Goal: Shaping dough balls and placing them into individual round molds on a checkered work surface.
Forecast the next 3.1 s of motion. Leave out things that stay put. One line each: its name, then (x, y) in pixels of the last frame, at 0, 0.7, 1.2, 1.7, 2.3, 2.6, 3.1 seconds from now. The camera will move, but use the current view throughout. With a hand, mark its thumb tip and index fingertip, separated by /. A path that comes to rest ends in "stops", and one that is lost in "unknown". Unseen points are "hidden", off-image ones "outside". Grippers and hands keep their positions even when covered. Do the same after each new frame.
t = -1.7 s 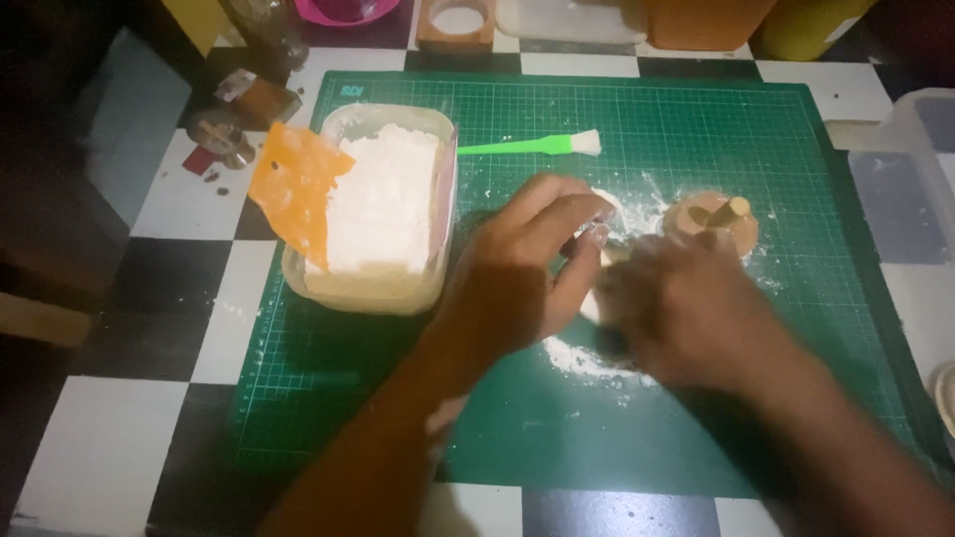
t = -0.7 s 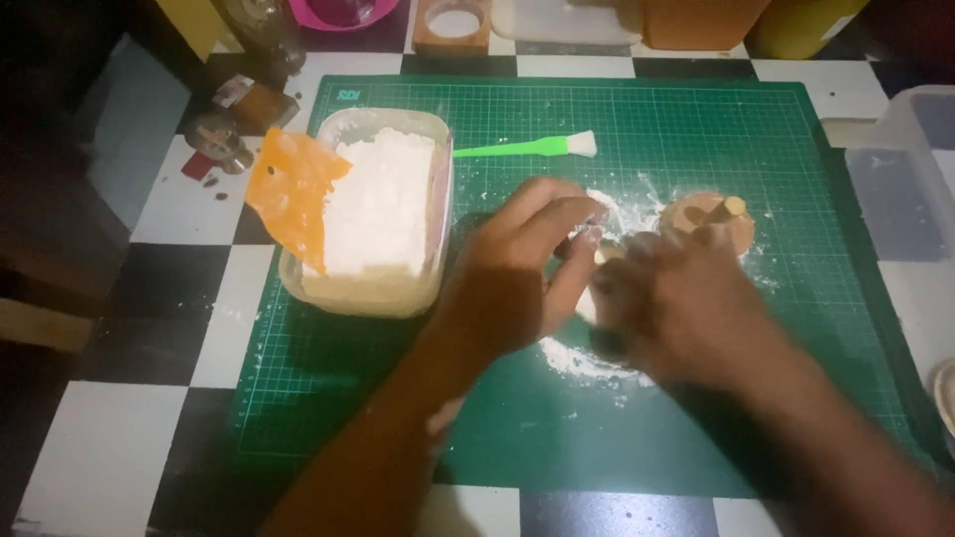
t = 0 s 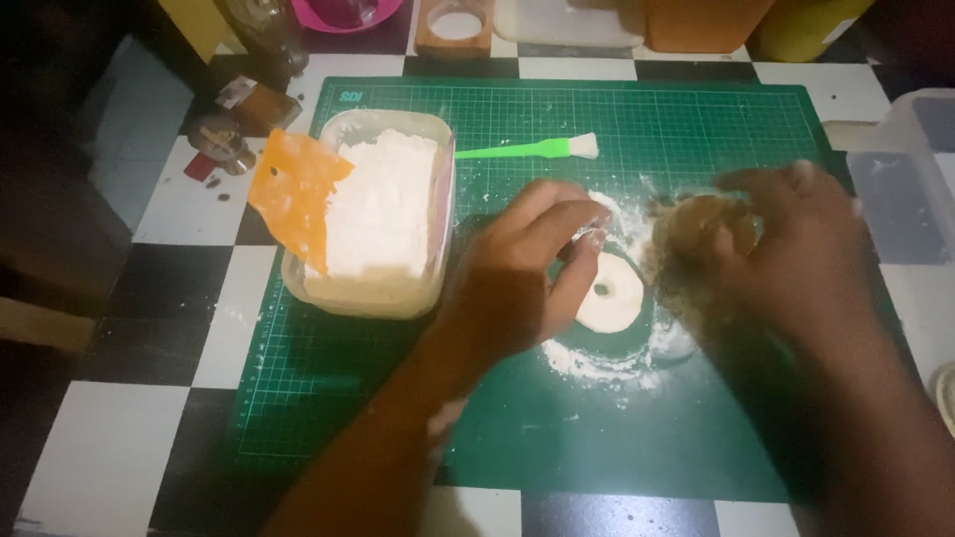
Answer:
wooden dough press with peg handle: (707, 230) (612, 288) (656, 259) (671, 322) (642, 292) (627, 288) (605, 280)
left hand: (599, 243)/(607, 207) (600, 240)/(607, 208) (598, 242)/(606, 209) (579, 279)/(593, 232) (572, 271)/(591, 215) (569, 263)/(588, 200) (567, 248)/(584, 194)
right hand: (704, 230)/(709, 199) (593, 277)/(609, 296) (637, 260)/(613, 269) (655, 327)/(661, 324) (648, 310)/(626, 279) (618, 305)/(599, 285) (598, 281)/(583, 268)

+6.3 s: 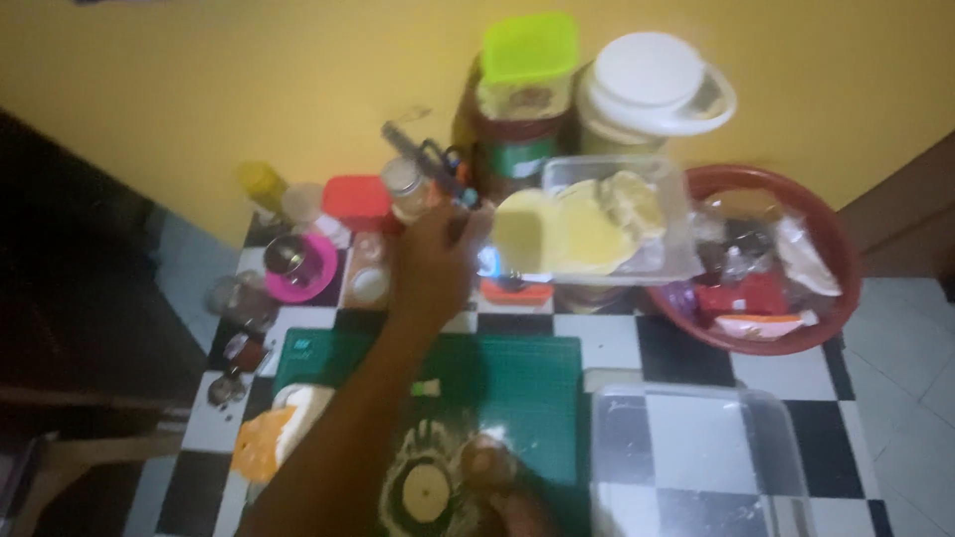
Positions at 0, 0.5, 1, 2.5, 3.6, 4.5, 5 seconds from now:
dough round with center hole: (425, 491) (425, 491) (424, 486) (364, 516) (361, 522) outside (495, 536)
round yellow mold: (525, 230) (336, 460) (346, 497) (366, 517) (359, 524) outside outside
left hand: (484, 218)/(482, 234) (295, 475)/(304, 482) (315, 515)/(310, 513) outside/(363, 513) (328, 509)/(352, 515) outside/(370, 522) outside/(475, 516)

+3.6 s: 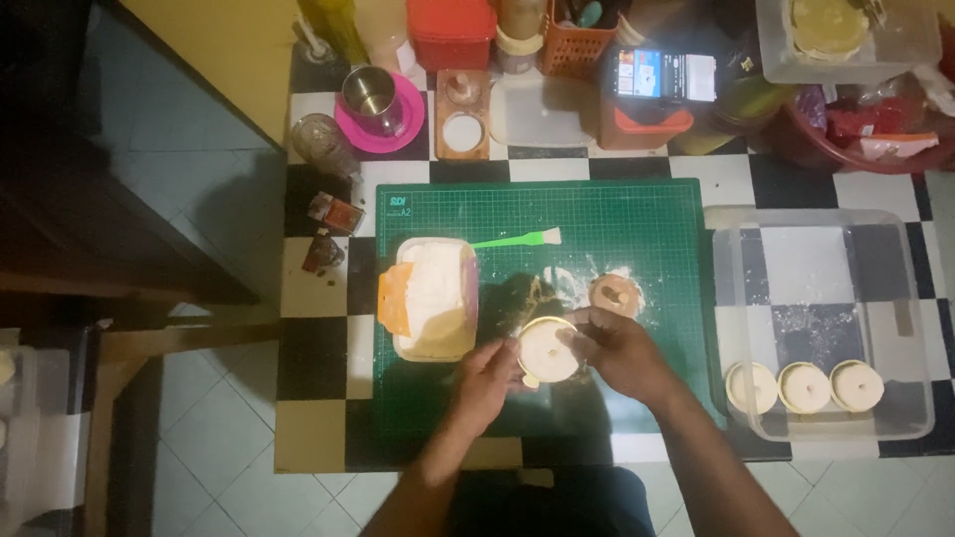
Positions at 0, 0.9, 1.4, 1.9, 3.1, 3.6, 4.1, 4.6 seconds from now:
dough round with center hole: (549, 351) (571, 363) (667, 353) (799, 323) (763, 328) (745, 331) stops
round yellow mold: (548, 352) (570, 366) (666, 356) (798, 324) (762, 329) (745, 332) stops
left hand: (512, 342)/(525, 350) (554, 362)/(549, 353) (655, 354)/(642, 340) (764, 337)/(730, 331) (731, 391)/(707, 383) (681, 396)/(669, 388) (553, 384)/(549, 376) (377, 312)/(364, 298)
right hand: (570, 336)/(563, 317) (593, 343)/(582, 327) (713, 346)/(691, 341) (846, 313)/(825, 319) (809, 310)/(774, 309) (778, 318)/(774, 306) (602, 335)/(592, 332) (464, 306)/(483, 291)

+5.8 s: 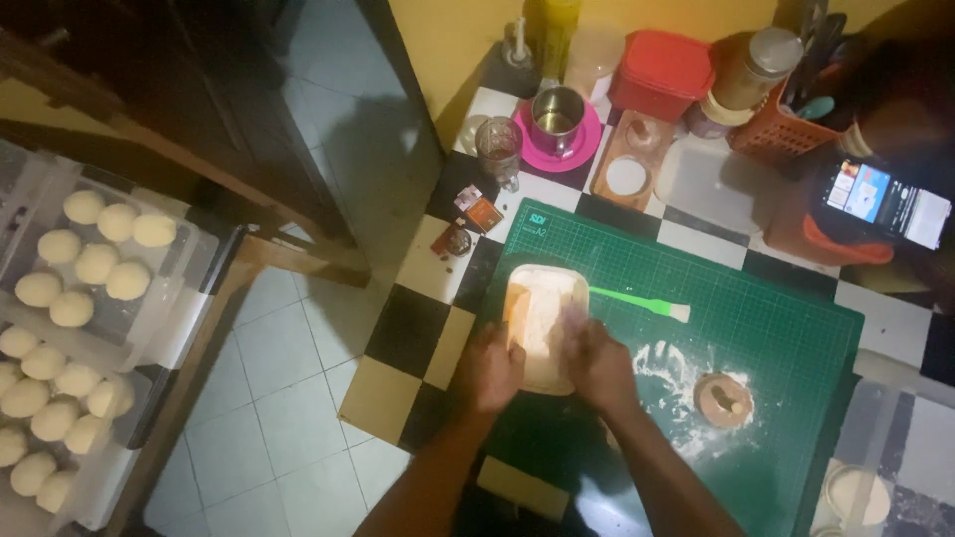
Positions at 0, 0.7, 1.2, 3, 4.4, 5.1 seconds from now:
dough ball: (128, 280) (128, 280) (128, 280) (212, 273) (532, 341) (516, 342)
left hand: (515, 347)/(505, 335) (490, 367)/(466, 332) (349, 395)/(335, 369) (199, 471)/(210, 456) (462, 438)/(468, 415) (455, 415)/(463, 393)
right hand: (561, 343)/(573, 340) (647, 401)/(638, 381) (568, 327)/(565, 313) (223, 290)/(224, 258) (535, 362)/(537, 336) (516, 349)/(525, 323)

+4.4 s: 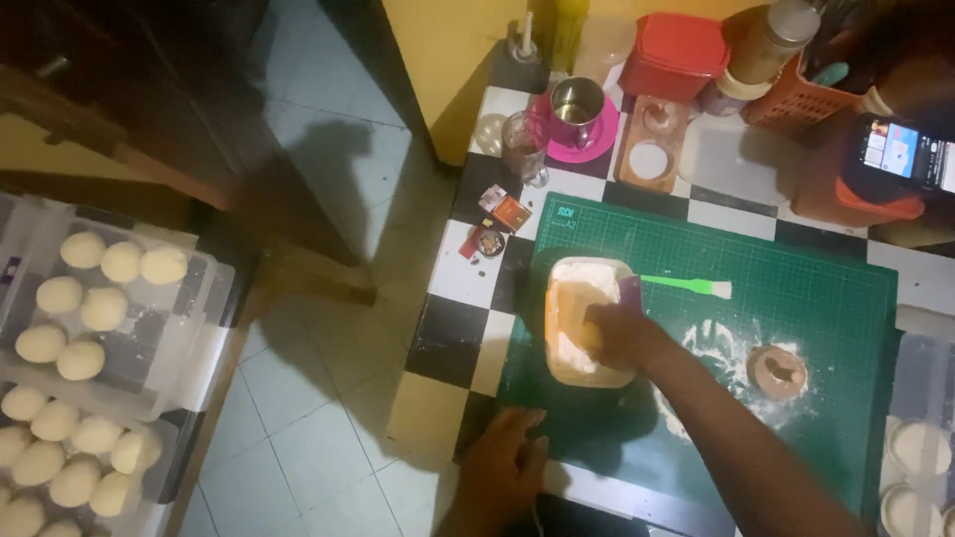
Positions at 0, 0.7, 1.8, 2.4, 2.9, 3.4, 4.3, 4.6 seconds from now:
wooden dough press with peg handle: (777, 371) (777, 371) (777, 371) (777, 371) (777, 371) (724, 389) (715, 402) (705, 392)
dough ball: (589, 331) (579, 335) (716, 391) (717, 401) (702, 432) stops
left hand: (546, 439)/(543, 415) (534, 416)/(535, 393) (725, 399)/(743, 376) (710, 380)/(724, 373) (722, 395)/(735, 386) (727, 396)/(738, 389) (724, 399)/(737, 393) (728, 401)/(738, 397)
right hand: (592, 353)/(588, 327) (574, 341)/(576, 315) (709, 412)/(697, 363) (727, 392)/(717, 367) (775, 392)/(798, 361) (724, 404)/(712, 389) (716, 415)/(703, 408) (700, 401)/(696, 410)

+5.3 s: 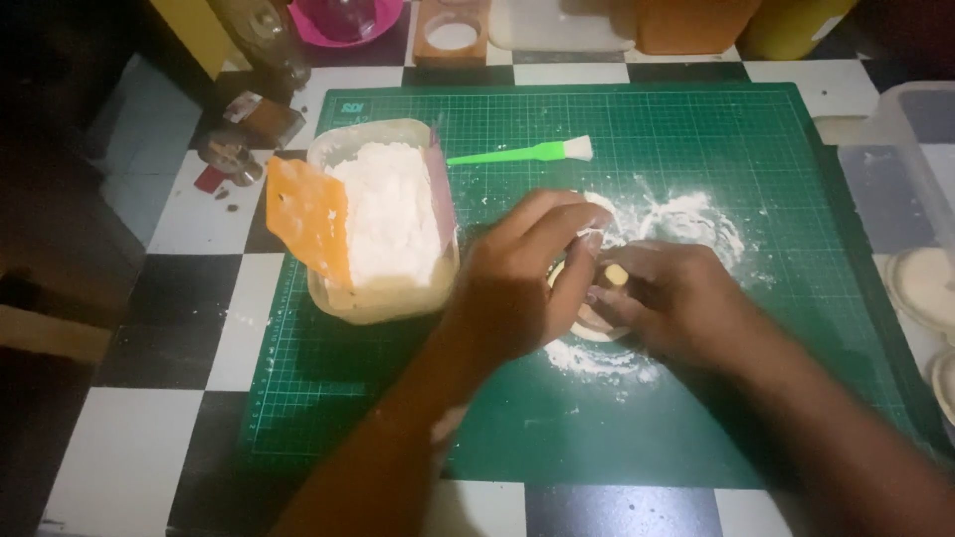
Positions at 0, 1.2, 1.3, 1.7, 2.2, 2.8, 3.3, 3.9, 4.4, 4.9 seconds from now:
right hand: (603, 298)/(597, 297) (593, 296)/(591, 286) (587, 296)/(591, 297) (591, 309)/(587, 292) (597, 303)/(592, 287) (608, 299)/(603, 293) (602, 282)/(612, 296) (583, 306)/(598, 320) (601, 311)/(594, 302) (600, 307)/(593, 298)

